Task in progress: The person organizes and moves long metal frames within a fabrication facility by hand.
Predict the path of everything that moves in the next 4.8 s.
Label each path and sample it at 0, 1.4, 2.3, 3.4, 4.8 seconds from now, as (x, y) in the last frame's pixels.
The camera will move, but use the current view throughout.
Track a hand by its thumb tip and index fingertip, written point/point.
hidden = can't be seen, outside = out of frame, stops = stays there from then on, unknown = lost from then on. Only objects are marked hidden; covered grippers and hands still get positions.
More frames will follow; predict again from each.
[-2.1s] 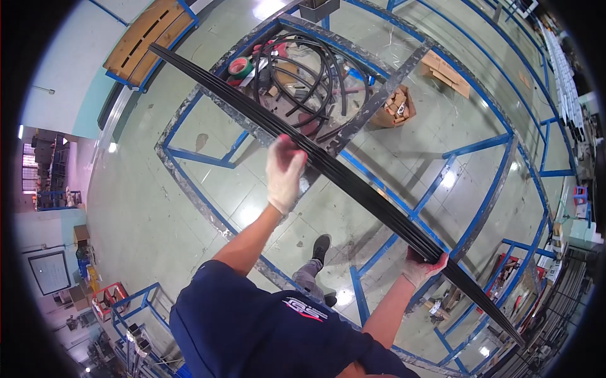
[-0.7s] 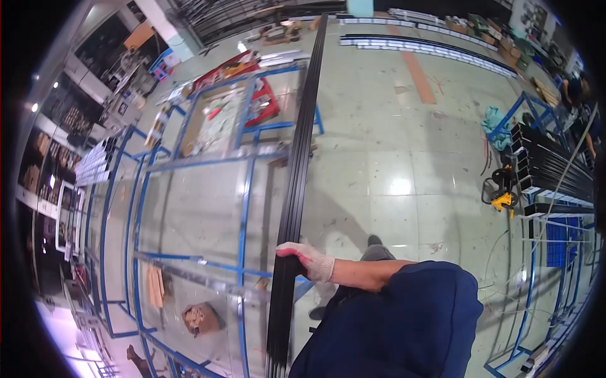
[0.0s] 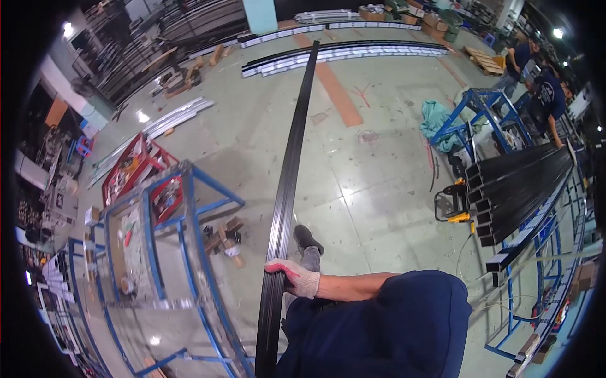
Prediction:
long black metal profile: (281, 236) (336, 57) (345, 19) (352, 12) (347, 34)
left hand: (183, 339)/(183, 328) (246, 44)/(245, 48) outside outside (309, 19)/(309, 22)
right hand: (269, 269)/(265, 268) (345, 16)/(344, 18) outside outside (351, 18)/(350, 18)

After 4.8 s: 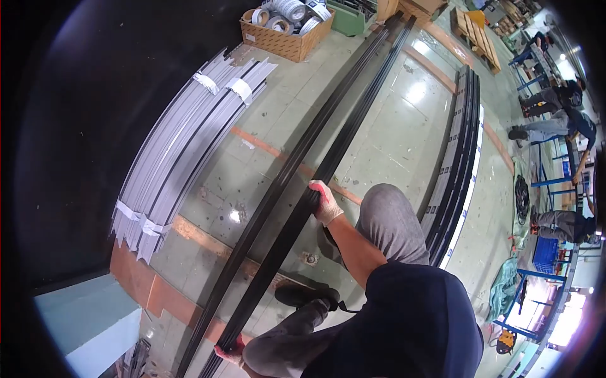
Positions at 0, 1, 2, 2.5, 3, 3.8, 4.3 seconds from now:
long black metal profile: (305, 210) (229, 299) (220, 316) (203, 295) stops
left hand: (213, 346)/(217, 335) (213, 321)/(216, 316) (256, 357)/(261, 350) outside outside outside unknown
right hand: (312, 182)/(309, 184) (292, 183)/(277, 186) (277, 212)/(295, 213) outside outside unknown

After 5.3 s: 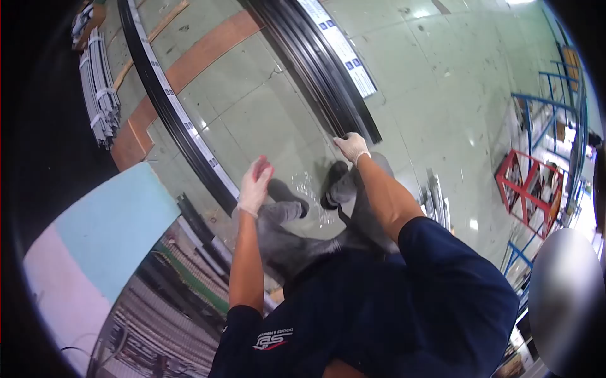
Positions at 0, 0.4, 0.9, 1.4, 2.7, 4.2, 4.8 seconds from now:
long black metal profile: (295, 61) (291, 65) (260, 58) (237, 66) (244, 56) (214, 81) (192, 108)
left hand: (269, 168)/(264, 157) (296, 108)/(291, 97) (298, 115)/(291, 109) (285, 112)/(258, 112) (308, 99)/(284, 99) (268, 116)/(258, 121) (233, 144)/(219, 144)
right hand: (335, 139)/(342, 143) (326, 123)/(337, 117) (310, 132)/(322, 126) (289, 153)/(294, 134) (317, 141)/(324, 121) (284, 164)/(290, 149) (245, 187)/(254, 172)

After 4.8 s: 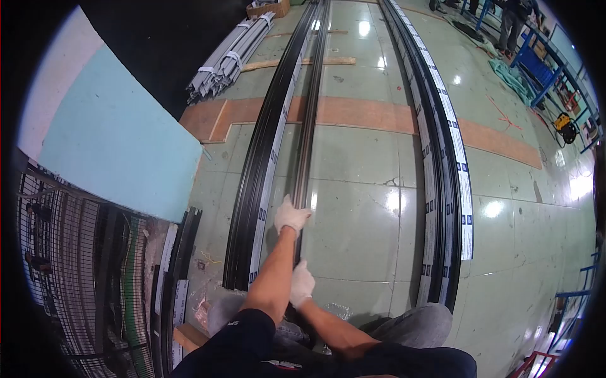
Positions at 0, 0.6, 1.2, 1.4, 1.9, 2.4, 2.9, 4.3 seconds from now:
long black metal profile: (308, 132) (296, 127) (296, 129) (298, 130) (289, 127) (290, 117) (285, 128) (285, 128)
long black metal profile: (429, 137) (429, 137) (429, 137) (429, 137) (429, 137) (444, 159) (426, 149) (406, 143)
left hand: (308, 213)/(292, 200) (293, 213)/(280, 203) (292, 219)/(275, 209) (293, 218)/(275, 209) (278, 217)/(265, 206) (276, 204)/(257, 196) (310, 173)/(291, 159) (343, 174)/(331, 160)
right hand: (277, 270)/(301, 264) (356, 226)/(369, 223) (338, 254)/(346, 246) (343, 249)/(352, 241) (353, 251)/(363, 243) (435, 263)/(451, 267) (410, 283)/(428, 281) (412, 281)/(428, 277)

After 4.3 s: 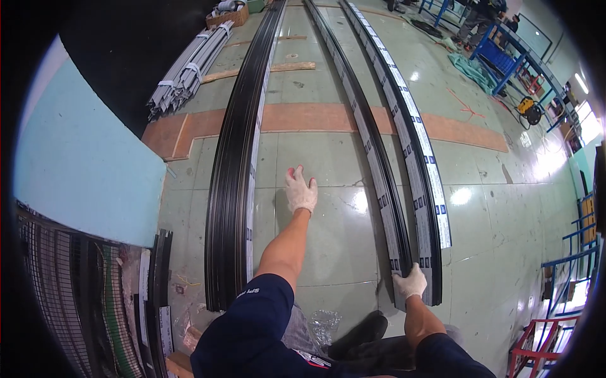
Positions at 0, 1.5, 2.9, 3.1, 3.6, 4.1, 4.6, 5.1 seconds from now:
long black metal profile: (250, 137) (250, 137) (250, 137) (250, 137) (245, 164) (255, 155) (256, 157) (257, 160)
long black metal profile: (374, 142) (322, 146) (290, 161) (281, 160) (282, 153) stops
left hand: (312, 179)/(299, 166) (283, 192)/(269, 186) (264, 197)/(255, 193) (248, 226)/(235, 223) (246, 255)/(232, 247) (265, 277)/(240, 266) (260, 276)/(237, 265) (267, 270)/(245, 262)
right hand: (396, 276)/(411, 270) (335, 290)/(353, 285) (285, 273)/(302, 268) (272, 272)/(289, 267) (288, 267)/(307, 259) (377, 244)/(382, 251) (369, 238)/(373, 244) (371, 236)/(375, 241)

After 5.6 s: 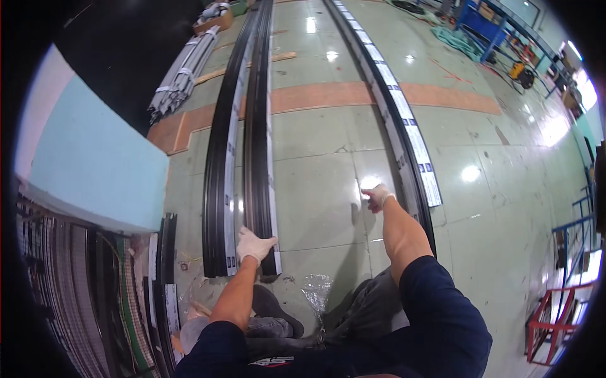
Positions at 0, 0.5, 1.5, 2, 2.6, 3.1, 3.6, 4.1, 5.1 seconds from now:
long black metal profile: (396, 128) (395, 125) (352, 117) (365, 117) (367, 117) (360, 107) (308, 113) (307, 116) (266, 119)
left hand: (275, 240)/(242, 229) (244, 206)/(225, 200) (295, 251)/(285, 222) (313, 243)/(305, 212) (305, 243)/(295, 214) (298, 248)/(291, 215) (292, 253)/(287, 218) (278, 254)/(272, 222) (272, 224)/(262, 197)
right hand: (360, 192)/(367, 198) (414, 234)/(438, 224) (360, 248)/(381, 235) (396, 243)/(412, 226) (417, 235)/(429, 224) (412, 237)/(426, 223) (340, 261)/(362, 249) (340, 258)/(359, 239) (283, 253)/(305, 231)

